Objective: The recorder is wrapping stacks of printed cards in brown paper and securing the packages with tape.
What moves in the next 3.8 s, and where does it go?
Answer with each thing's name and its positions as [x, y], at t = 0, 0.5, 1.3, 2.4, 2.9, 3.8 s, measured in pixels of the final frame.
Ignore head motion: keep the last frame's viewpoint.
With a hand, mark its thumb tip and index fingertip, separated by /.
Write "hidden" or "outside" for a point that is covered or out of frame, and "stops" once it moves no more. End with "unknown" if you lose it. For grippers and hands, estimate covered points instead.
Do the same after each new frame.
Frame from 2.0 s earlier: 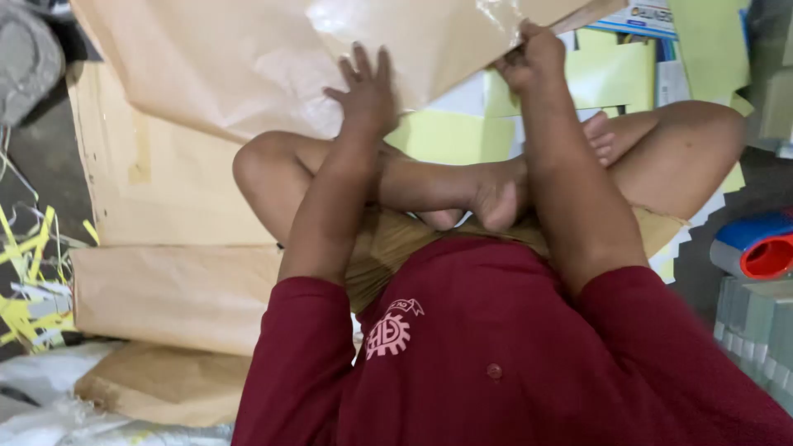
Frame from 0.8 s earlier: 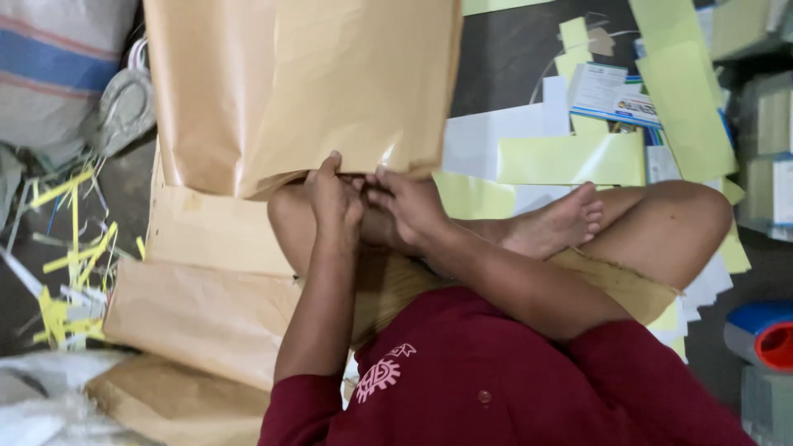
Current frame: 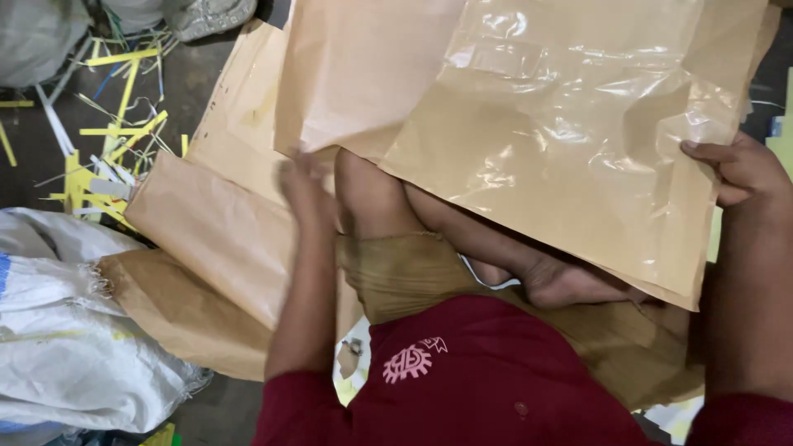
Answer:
large brown paper sheet: [396, 81] [404, 70] [416, 53] [550, 39] [553, 43] [555, 31]
smaller glossy brown paper sheet: [576, 130] [588, 96] [572, 87] [670, 116] [666, 123] [685, 16]
left hand: [292, 158]/[304, 149] [274, 94]/[266, 85] [379, 56]/[374, 24] [572, 168]/[604, 148] [573, 172]/[606, 157] [569, 190]/[595, 157]
right hand: [686, 145]/[680, 132] [697, 92]/[700, 71] [688, 78]/[700, 66] [689, 45]/[720, 42] [666, 57]/[727, 40] [641, 69]/[655, 58]

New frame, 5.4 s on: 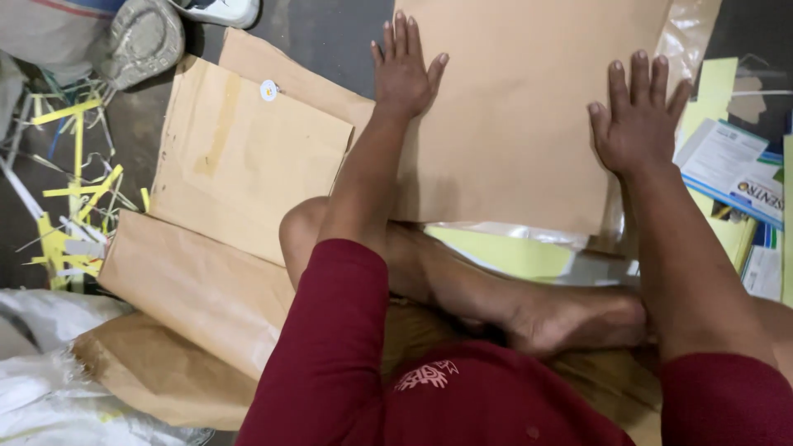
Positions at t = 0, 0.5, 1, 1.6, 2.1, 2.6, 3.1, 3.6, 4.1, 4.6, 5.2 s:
large brown paper sheet: [520, 111] [538, 101] [503, 162] [511, 133] [527, 106] [517, 116] [488, 84] [192, 58] [332, 85] [438, 105] [450, 79]
smaller glossy brown paper sheet: [685, 43] [685, 43] [685, 43] [685, 43] [685, 43] [655, 164] [661, 154] [580, 111] [647, 107] stops
right hand: [594, 107]/[616, 64] [601, 119]/[624, 76] [619, 135]/[629, 102] [607, 125]/[632, 85] [605, 115]/[627, 77] [680, 115]/[707, 101] [685, 116]/[697, 120] [680, 123]/[681, 118] [503, 170]/[502, 179] [537, 112]/[533, 114] [719, 316]/[745, 294]

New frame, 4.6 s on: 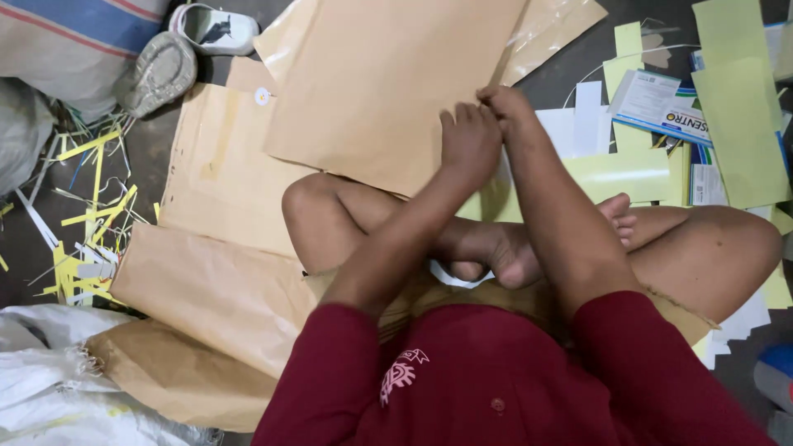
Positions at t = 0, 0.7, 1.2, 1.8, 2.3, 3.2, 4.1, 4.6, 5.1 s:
large brown paper sheet: [390, 87] [395, 59] [404, 67] [409, 126] [405, 135] [418, 147] [422, 158] [416, 159] [416, 161]
yellow utility knife: hidden hidden hidden hidden [657, 188] [536, 263] [549, 284] [521, 287] [524, 268]
left hand: [491, 137]/[484, 127] [422, 159]/[440, 162] [437, 158]/[445, 164] [472, 168]/[473, 167] [479, 162]/[481, 162] [495, 165]/[506, 171] [498, 174]/[507, 174] [498, 175]/[505, 177] [499, 178]/[503, 182]
right hand: [480, 88]/[478, 92] [646, 201]/[660, 175] [677, 172]/[676, 177] [687, 167]/[709, 160] [644, 191]/[635, 185] [516, 282]/[527, 258] [537, 268]/[533, 263] [511, 265]/[505, 259] [514, 246]/[506, 240]

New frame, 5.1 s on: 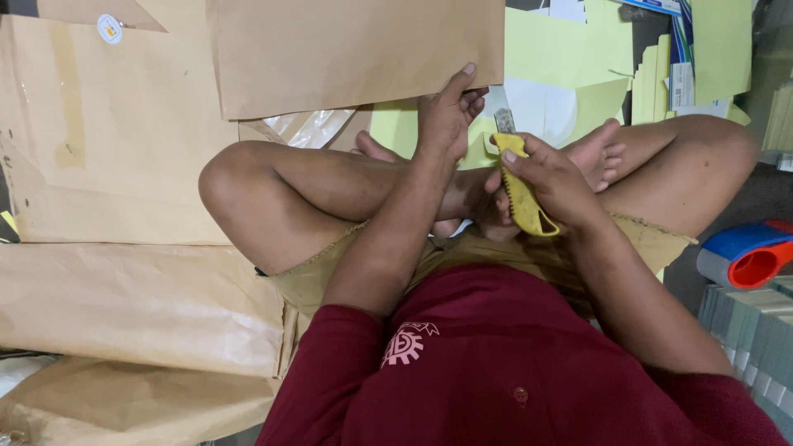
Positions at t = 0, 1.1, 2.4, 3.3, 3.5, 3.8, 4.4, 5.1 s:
large brown paper sheet: [357, 56] [346, 25] outside outside outside outside outside outside
yellow utility knife: [520, 180] [534, 118] outside outside outside outside outside [786, 152]
left hand: [470, 68]/[472, 73] [461, 66]/[464, 68] [461, 44]/[459, 44] outside outside outside outside outside
right hand: [508, 155]/[494, 149] [521, 87]/[505, 89] outside outside outside outside outside [746, 160]/[763, 161]

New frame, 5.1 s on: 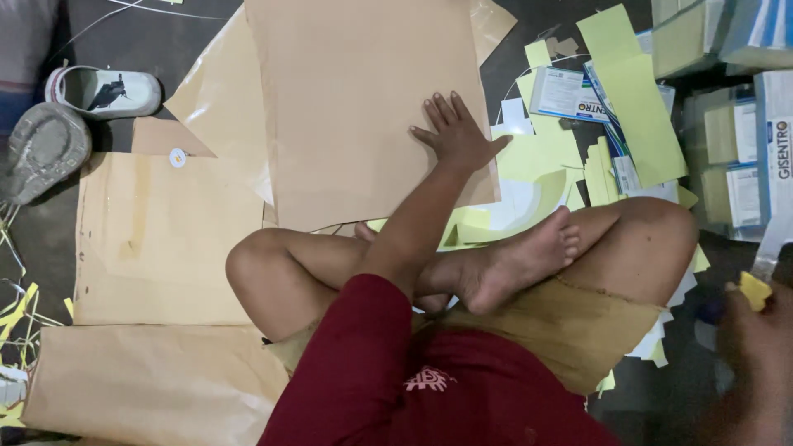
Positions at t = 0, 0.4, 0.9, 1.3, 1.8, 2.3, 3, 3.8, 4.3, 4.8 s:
large brown paper sheet: [372, 111] [364, 110] [307, 75] [261, 50] [318, 95] [340, 146] [377, 137] [356, 120] [396, 140] [401, 147]
smaller glossy brown paper sheet: [223, 99] [223, 99] [223, 99] [378, 126] [454, 176] [507, 112] stops
yellow utility knife: [756, 285] [684, 307] [703, 317] [727, 328] [762, 344] stops
left hand: [502, 142]/[448, 94] [468, 141]/[453, 107] [328, 154]/[334, 123] [265, 164]/[268, 131] [300, 187]/[314, 170] [340, 221]/[330, 203] [340, 192]/[315, 192] [50, 107]/[75, 104] unknown
right hand: [725, 289]/[744, 289] [662, 317]/[685, 315] [560, 142]/[569, 128] [473, 34]/[486, 36] [544, 174]/[571, 152] [480, 203]/[474, 154] [498, 176]/[501, 164] [514, 137]/[517, 116] [513, 130]/[509, 133] [522, 141]/[524, 142]

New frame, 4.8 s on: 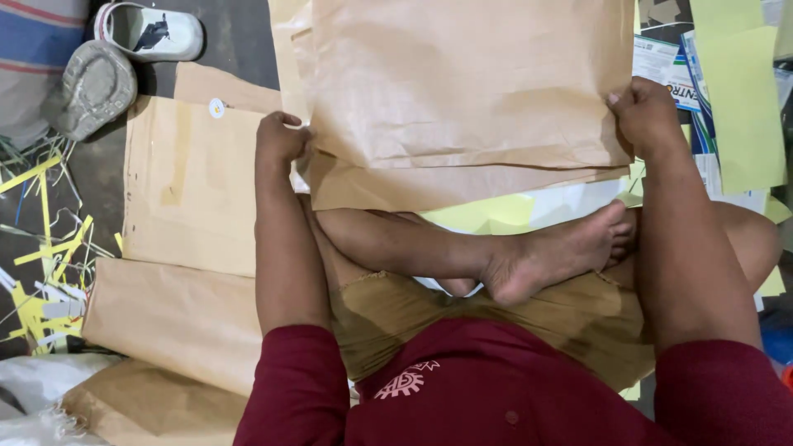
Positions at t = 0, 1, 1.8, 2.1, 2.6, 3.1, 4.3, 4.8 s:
large brown paper sheet: [468, 87] [444, 100] [602, 226] stops
left hand: [311, 124]/[296, 125] [312, 117]/[307, 112] [647, 182]/[652, 212] outside outside outside outside/[782, 303] [775, 442]/[769, 404]
right hand: [607, 95]/[608, 97] [604, 126]/[605, 113] outside outside [719, 349]/[770, 350] [710, 339]/[750, 340] outside outside

